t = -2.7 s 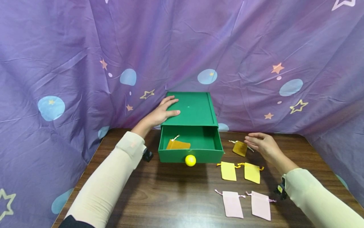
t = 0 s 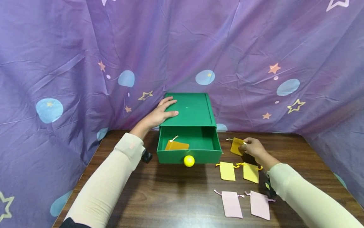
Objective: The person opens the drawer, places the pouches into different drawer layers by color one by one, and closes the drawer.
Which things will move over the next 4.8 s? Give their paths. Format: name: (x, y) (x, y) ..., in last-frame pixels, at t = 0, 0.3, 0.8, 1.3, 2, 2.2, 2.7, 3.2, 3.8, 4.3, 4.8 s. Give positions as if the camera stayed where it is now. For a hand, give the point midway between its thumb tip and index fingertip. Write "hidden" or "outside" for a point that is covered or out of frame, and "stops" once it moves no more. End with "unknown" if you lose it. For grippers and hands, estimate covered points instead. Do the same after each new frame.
orange drawstring pouch: (237, 146) (241, 145) (242, 145) (242, 146) (239, 146) (238, 144) (235, 144) (235, 143) (233, 141) (233, 138) (229, 136)
right hand: (244, 146) (246, 143) (247, 143) (247, 143) (244, 143) (243, 142) (241, 141) (241, 140) (239, 138) (239, 134) (236, 131)

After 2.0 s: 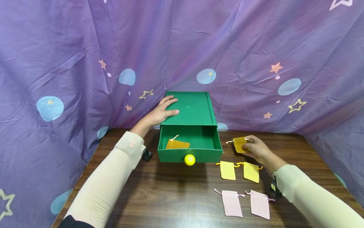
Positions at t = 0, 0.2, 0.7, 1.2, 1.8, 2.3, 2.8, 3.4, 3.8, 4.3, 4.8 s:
orange drawstring pouch: (240, 145) (238, 144) (236, 143) (235, 142) (234, 141) (234, 138) (230, 135) (218, 135) (214, 135) (208, 135) (198, 137)
right hand: (245, 142) (243, 141) (242, 141) (242, 139) (240, 137) (240, 133) (237, 130) (226, 130) (222, 130) (217, 130) (207, 131)

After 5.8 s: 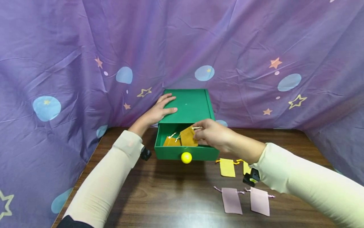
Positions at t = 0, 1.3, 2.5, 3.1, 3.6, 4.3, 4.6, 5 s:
right hand: (197, 132) (199, 131) (206, 129) (204, 135) (204, 150) (202, 160) (199, 163) (194, 162)

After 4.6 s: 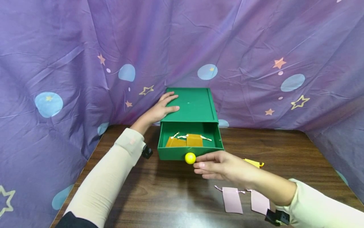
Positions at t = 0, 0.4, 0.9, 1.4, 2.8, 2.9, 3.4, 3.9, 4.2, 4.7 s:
green drawer with yellow knob: (191, 149) (191, 149) (191, 149) (190, 149) (190, 145) (190, 144) (190, 142) (189, 138) (189, 136) (189, 132)
right hand: (202, 162) (196, 161) (190, 158) (191, 158) (191, 154) (191, 153) (190, 150) (190, 146) (190, 143) (191, 138)

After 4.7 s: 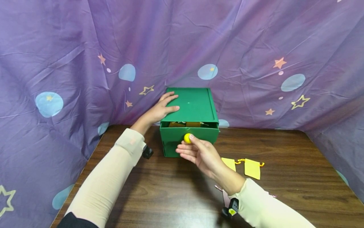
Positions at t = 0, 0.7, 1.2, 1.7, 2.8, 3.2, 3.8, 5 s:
right hand: (191, 138) (191, 133) (191, 132) (193, 134) (194, 145) (192, 143) (191, 143) (191, 148)

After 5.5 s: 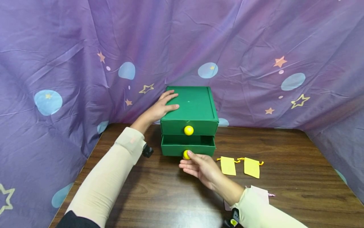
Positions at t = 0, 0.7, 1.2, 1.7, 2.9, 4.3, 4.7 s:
green drawer with yellow knob: (188, 148) (189, 153) (189, 157) stops
right hand: (191, 152) (190, 160) (190, 165) (191, 166) (193, 168) (215, 171) (221, 171)

